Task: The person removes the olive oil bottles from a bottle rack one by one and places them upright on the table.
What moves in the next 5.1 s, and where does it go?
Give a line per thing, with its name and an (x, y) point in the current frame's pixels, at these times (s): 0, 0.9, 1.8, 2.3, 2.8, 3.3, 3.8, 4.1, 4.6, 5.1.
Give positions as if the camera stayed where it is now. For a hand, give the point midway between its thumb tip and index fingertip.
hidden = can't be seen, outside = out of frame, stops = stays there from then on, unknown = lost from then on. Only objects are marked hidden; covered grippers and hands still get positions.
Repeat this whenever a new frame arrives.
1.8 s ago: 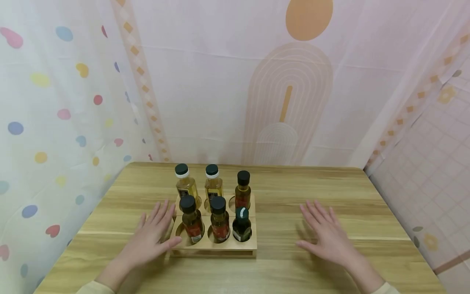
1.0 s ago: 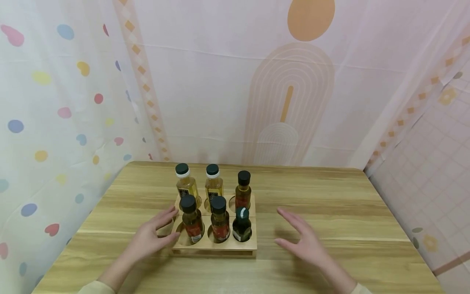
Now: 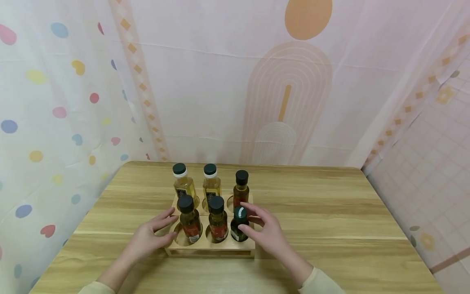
small dark green olive oil bottle: (239, 225) (243, 220) (291, 209) (324, 201) (331, 194) (333, 192) stops
right hand: (229, 214) (233, 208) (283, 194) (316, 186) (326, 179) (327, 176) (329, 177) (330, 177) (331, 179) (332, 186)

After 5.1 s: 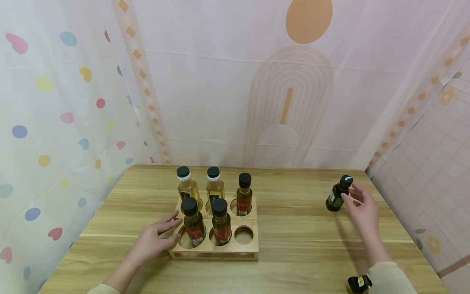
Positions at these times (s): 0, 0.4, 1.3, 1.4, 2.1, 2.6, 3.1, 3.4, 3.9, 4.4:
red-label olive oil bottle with black cap: (221, 223) (221, 223) (221, 223) (221, 223) (221, 223) (221, 223) (220, 223) (220, 223) (221, 222) (231, 213)
right hand: (336, 188) (326, 192) (267, 209) (261, 210) (224, 215) (211, 209) (208, 207) (207, 206) (208, 206) (221, 193)

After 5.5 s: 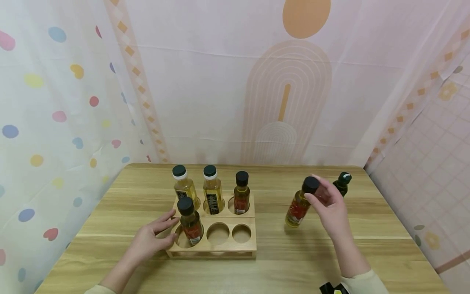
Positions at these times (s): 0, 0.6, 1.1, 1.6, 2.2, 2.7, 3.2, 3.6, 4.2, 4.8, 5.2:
red-label olive oil bottle with black cap: (300, 205) (329, 211) (346, 208) (351, 206) stops
right hand: (297, 184) (327, 189) (345, 187) (349, 185) (348, 184) (348, 184) (350, 185) (353, 191) (342, 202) (306, 213) (281, 214)

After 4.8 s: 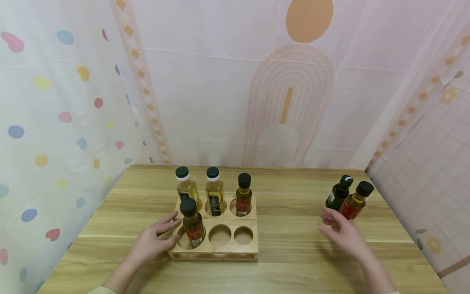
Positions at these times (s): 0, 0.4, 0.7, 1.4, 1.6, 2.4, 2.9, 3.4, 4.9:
red-label olive oil bottle with black cap: (192, 223) (192, 223) (192, 223) (192, 223) (192, 223) (192, 223) (192, 223) (192, 223) (206, 218)
right hand: (307, 215) (283, 217) (265, 217) (227, 217) (219, 217) (189, 213) (180, 209) (175, 208) (193, 199)

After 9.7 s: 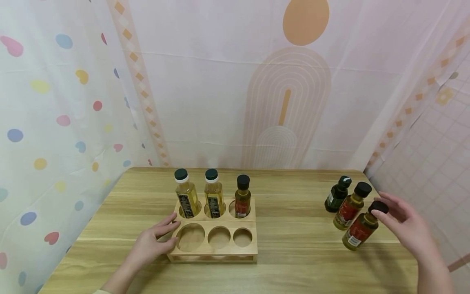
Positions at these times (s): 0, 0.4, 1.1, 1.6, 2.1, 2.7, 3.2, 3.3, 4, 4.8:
slim red-label olive oil bottle with black cap: (242, 198) (242, 198) (242, 198) (242, 198) (242, 198) (242, 198) (242, 197) (242, 197) (242, 197) (255, 189)
right hand: (362, 200) (356, 196) (319, 191) (285, 187) (259, 185) (237, 184) (232, 182) (231, 182) (232, 181) (247, 170)

